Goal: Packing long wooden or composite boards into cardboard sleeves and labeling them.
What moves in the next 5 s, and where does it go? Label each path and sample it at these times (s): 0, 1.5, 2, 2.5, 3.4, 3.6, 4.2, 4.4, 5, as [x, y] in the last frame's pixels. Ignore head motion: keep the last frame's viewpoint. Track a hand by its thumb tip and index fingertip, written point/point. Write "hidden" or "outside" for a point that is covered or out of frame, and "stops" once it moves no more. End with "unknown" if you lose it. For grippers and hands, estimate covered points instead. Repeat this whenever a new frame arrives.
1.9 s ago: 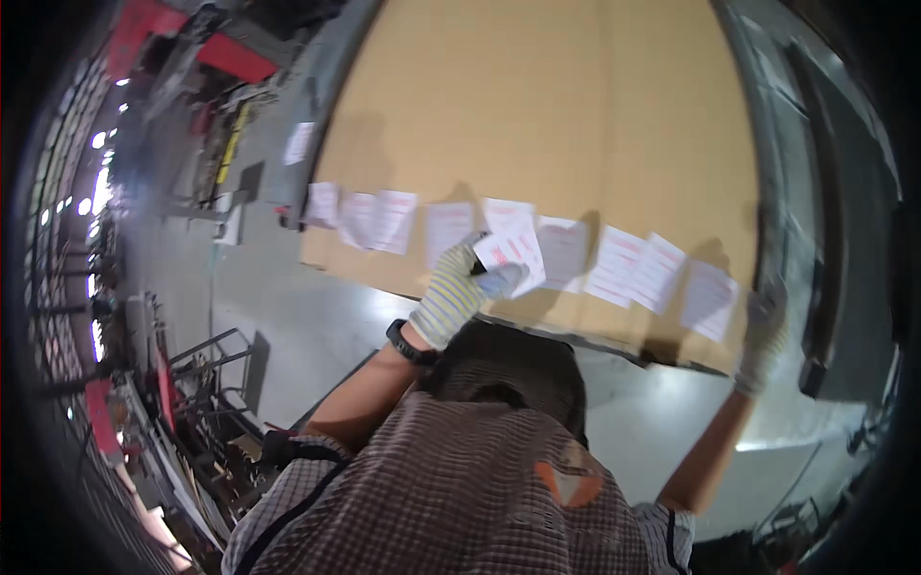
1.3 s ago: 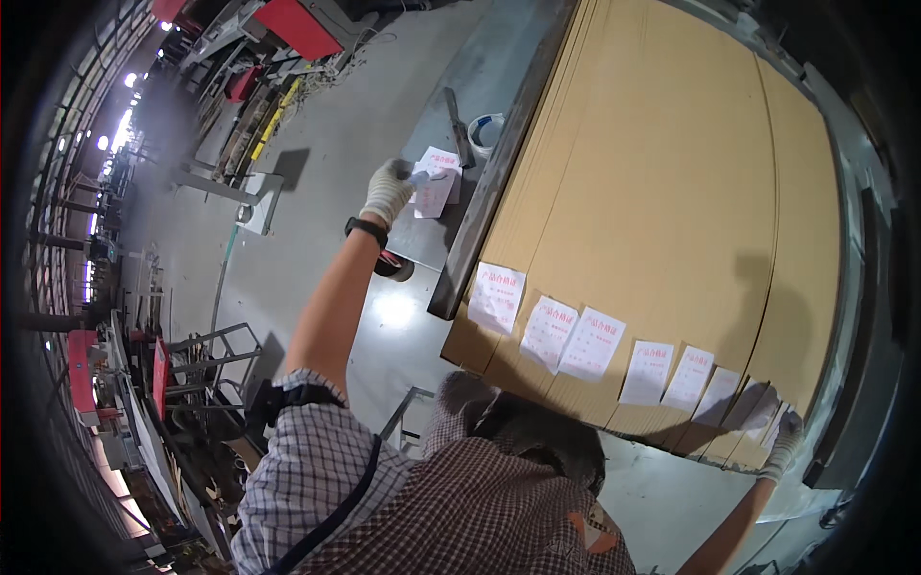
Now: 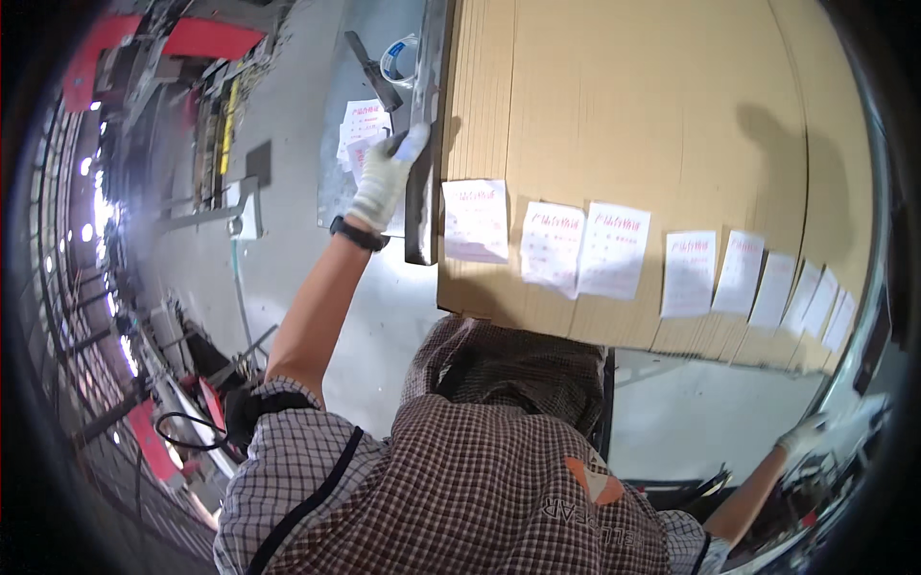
white label with red print: [475, 220] [489, 213] [495, 207] [485, 296] [437, 375] stops
bundle of long cardboard strips: [482, 93] [503, 51] [514, 61] [496, 142] [481, 210] stops
roll of tape with blue-and-white core: [401, 60] [401, 60] [401, 60] [401, 60] [401, 60] [410, 54] [430, 412] [439, 408] [528, 380]
left hand: [421, 130]/[425, 133] [484, 180]/[487, 169] [499, 196]/[466, 166] [480, 272]/[483, 253] [396, 193]/[375, 156] [405, 71]/[402, 49] [396, 403]/[424, 383] [409, 422]/[407, 395] [477, 346]/[487, 324]
right hand: [824, 415]/[822, 422] [528, 443]/[530, 440] [490, 289]/[513, 268] [502, 321]/[517, 297] [559, 416]/[584, 394] [557, 412]/[578, 388] [426, 436]/[448, 407] [436, 429]/[436, 412] [515, 386]/[539, 387]

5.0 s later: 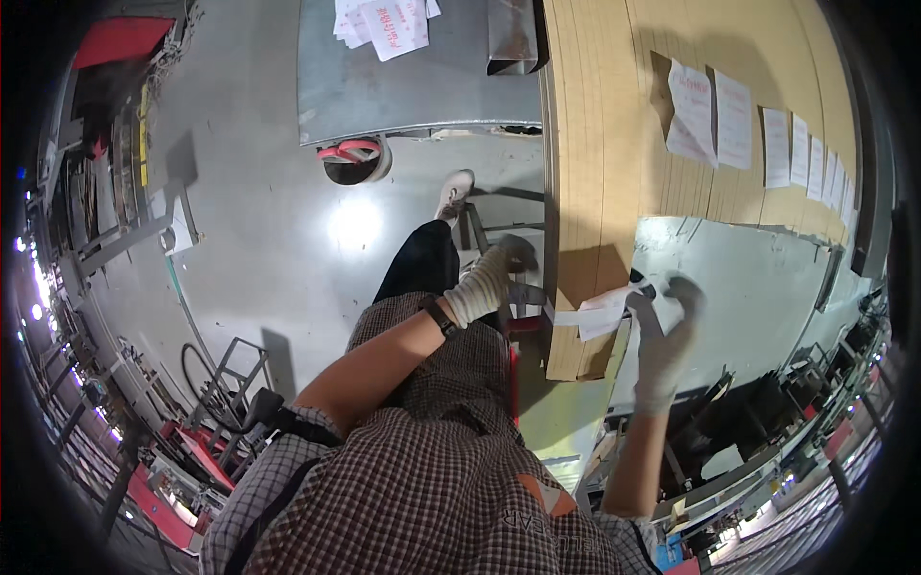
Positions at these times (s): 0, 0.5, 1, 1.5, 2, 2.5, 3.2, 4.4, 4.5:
white label with red print: [604, 312] [614, 303] [590, 292] [592, 375] hidden hidden [484, 437] [418, 477] [404, 487]
bundle of long cardboard strips: [591, 144] [590, 147] [562, 140] [575, 160] [595, 127] [341, 281] [430, 301] [300, 243] [284, 242]
roll of tape with blue-and-white core: [643, 295] [466, 306] [664, 316] [645, 294] [646, 319] hidden hidden [336, 225] [329, 235]
left hand: [534, 281]/[534, 252] [492, 297]/[500, 288] [564, 299]/[568, 274] [567, 293]/[550, 244] [591, 314]/[596, 263] [388, 367]/[436, 340] [415, 282]/[451, 295] [291, 262]/[341, 217] [278, 275]/[322, 222]
right hand: [622, 308]/[653, 300] [556, 321]/[614, 311] [612, 341]/[616, 323] [610, 280]/[624, 274] [620, 341]/[643, 282] [430, 367]/[451, 326] [422, 291]/[438, 308] [304, 281]/[333, 215] [294, 295]/[319, 221]

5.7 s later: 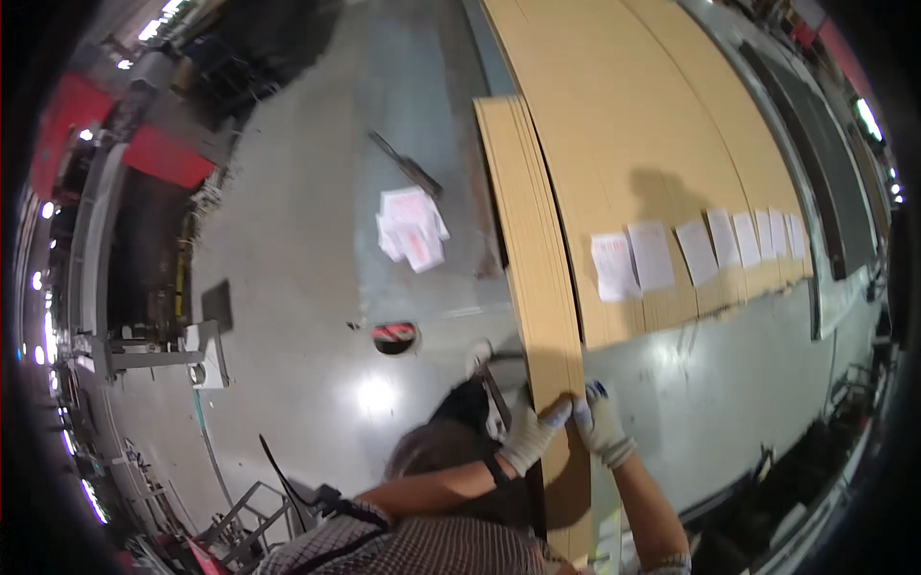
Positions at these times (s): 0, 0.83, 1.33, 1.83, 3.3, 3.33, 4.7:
bundle of long cardboard strips: [547, 316] [555, 367] [555, 367] [550, 369] [566, 451] [566, 449] [571, 491]
roll of tape with blue-and-white core: [596, 397] [580, 410] [623, 387] hidden [612, 402] [614, 398] hidden
left hand: [573, 400]/[559, 378] [561, 457]/[552, 426] [524, 426]/[523, 423] [551, 408]/[549, 397] [562, 421]/[551, 407] [561, 424]/[544, 403] [550, 412]/[584, 393]
right hand: [575, 400]/[570, 387] [565, 455]/[558, 406] [605, 406]/[617, 399] [540, 434]/[596, 393] [581, 415]/[585, 401] [587, 411]/[591, 397] [534, 458]/[559, 418]

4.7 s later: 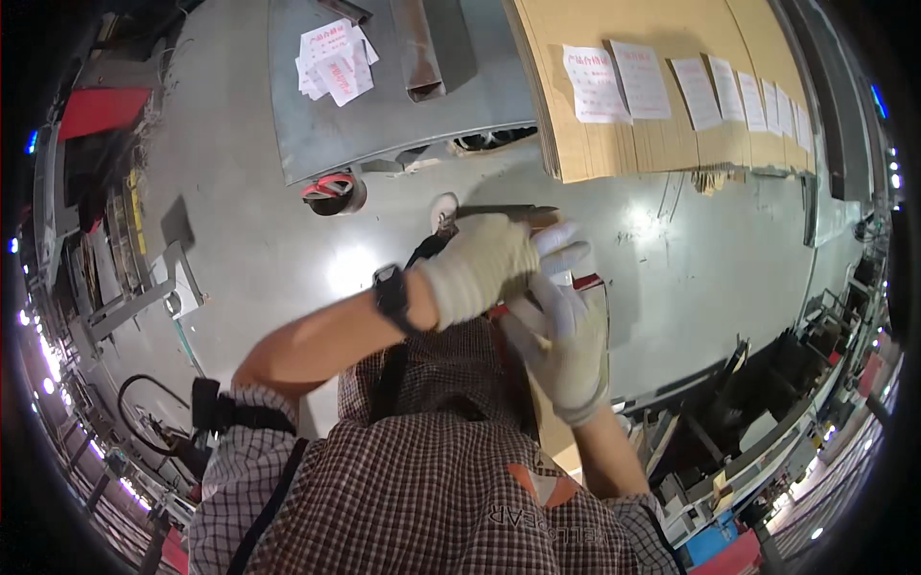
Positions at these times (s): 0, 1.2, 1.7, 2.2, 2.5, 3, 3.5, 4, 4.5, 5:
white label with red print: hidden hidden hidden [570, 526] [533, 241] [502, 9] stops
bundle of long cardboard strips: [554, 395] [529, 305] [542, 268] [534, 244] [509, 107] outside stops
bundle of long cardboard strips: [554, 39] [554, 39] [554, 39] [554, 39] [554, 39] [554, 39] [578, 5] [572, 31] [571, 48] [576, 45]
roll of tape with blue-and-white core: hidden [600, 318] [586, 449] [593, 318] [641, 336] [596, 364] [621, 340] [588, 192] hidden hidden
left hand: [525, 272]/[566, 249] [534, 324]/[530, 279] [543, 313]/[536, 258] [538, 427]/[539, 376] [495, 232]/[501, 217] [499, 135]/[494, 139] [567, 103]/[556, 103] [545, 130]/[523, 123] [584, 128]/[561, 119] [578, 119]/[554, 120]
right hand: [506, 332]/[535, 279] [538, 392]/[574, 315] [557, 463]/[558, 433] [559, 323]/[558, 294] [611, 327]/[617, 317] [595, 352]/[590, 373] [619, 326]/[619, 338] [589, 184]/[569, 177] [600, 165]/[579, 155] [588, 159]/[573, 159]

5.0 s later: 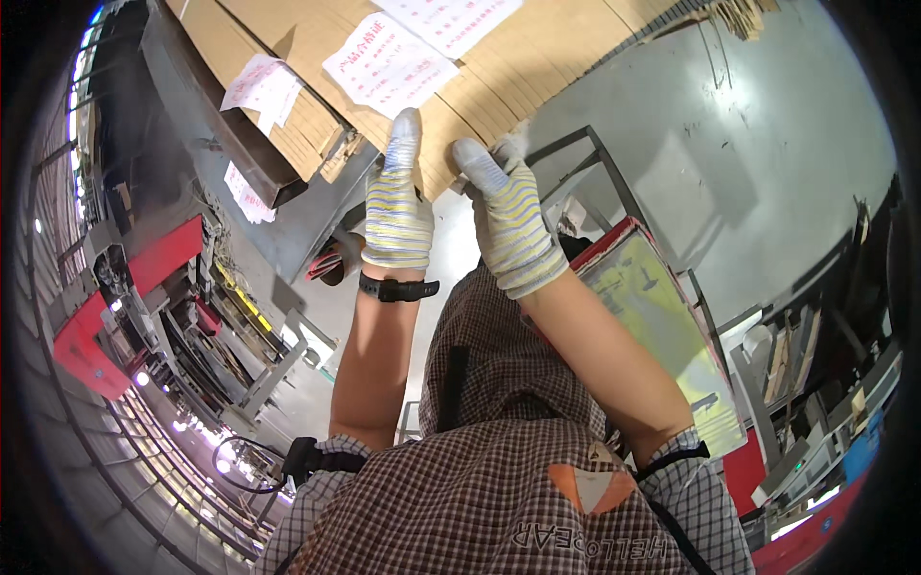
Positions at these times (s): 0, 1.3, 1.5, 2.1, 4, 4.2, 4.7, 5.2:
white label with red print: [389, 66] [402, 84] [403, 81] [429, 132] [553, 235] [553, 235] [546, 255] [398, 118]
bundle of long cardboard strips: [338, 43] [349, 59] [344, 48] [357, 85] [387, 123] [417, 116] [400, 121] [329, 75]
roll of tape with blue-and-white core: hidden hidden hidden [568, 159] [522, 291] [566, 264] [656, 177] [704, 220]
left hand: [403, 116]/[424, 107] [439, 142]/[442, 119] [382, 110]/[420, 86] [432, 159]/[450, 140] [536, 293]/[521, 263] [553, 257]/[559, 235] [571, 291]/[548, 233] [431, 194]/[434, 168]
right hand: [460, 141]/[468, 137] [479, 162]/[471, 139] [479, 163]/[473, 147] [517, 223]/[537, 180] [501, 345]/[491, 289] [543, 330]/[527, 301] [631, 187]/[636, 186] [685, 229]/[685, 221]

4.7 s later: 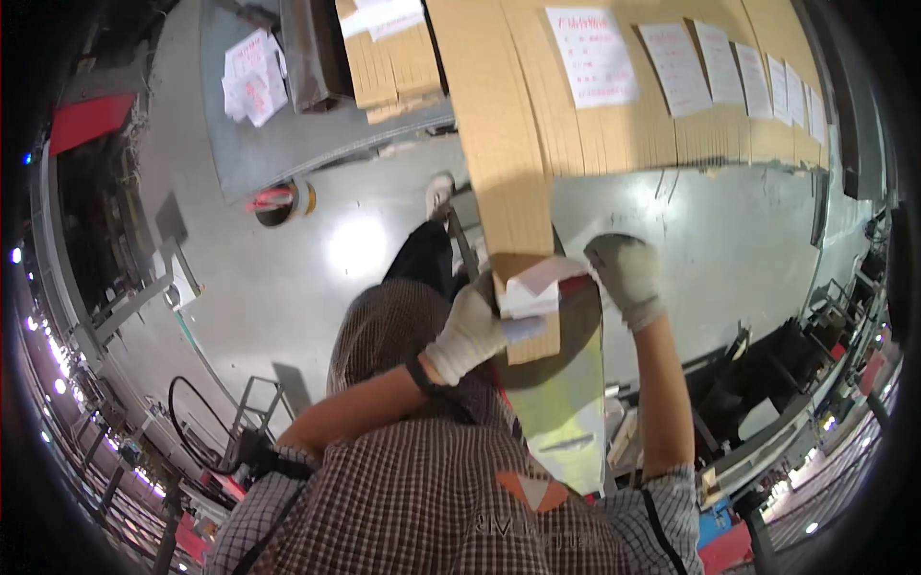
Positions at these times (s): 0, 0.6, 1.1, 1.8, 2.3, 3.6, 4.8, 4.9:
white label with red print: [540, 283] [483, 109] [474, 208] [403, 150] [398, 118] [407, 104] stops
bundle of long cardboard strips: [494, 115] [408, 34] [425, 63] [425, 45] [414, 30] [373, 7] stops
roll of tape with blue-and-white core: [614, 254] [637, 299] [695, 73] stops
single long cardboard strip: hidden hidden hidden outside [432, 3] outside hidden hidden
left hand: [544, 319]/[529, 265] [474, 190]/[469, 166] [460, 269]/[458, 233] [384, 211]/[384, 187] [453, 205]/[461, 197] [530, 48]/[505, 28] outside [453, 26]/outside
right hand: [596, 254]/[599, 255] [626, 301]/[626, 294] [672, 101]/[678, 43] [484, 61]/[497, 21] [477, 184]/[495, 177] [556, 145]/[589, 69] [535, 139]/[565, 73] [533, 132]/[564, 58]

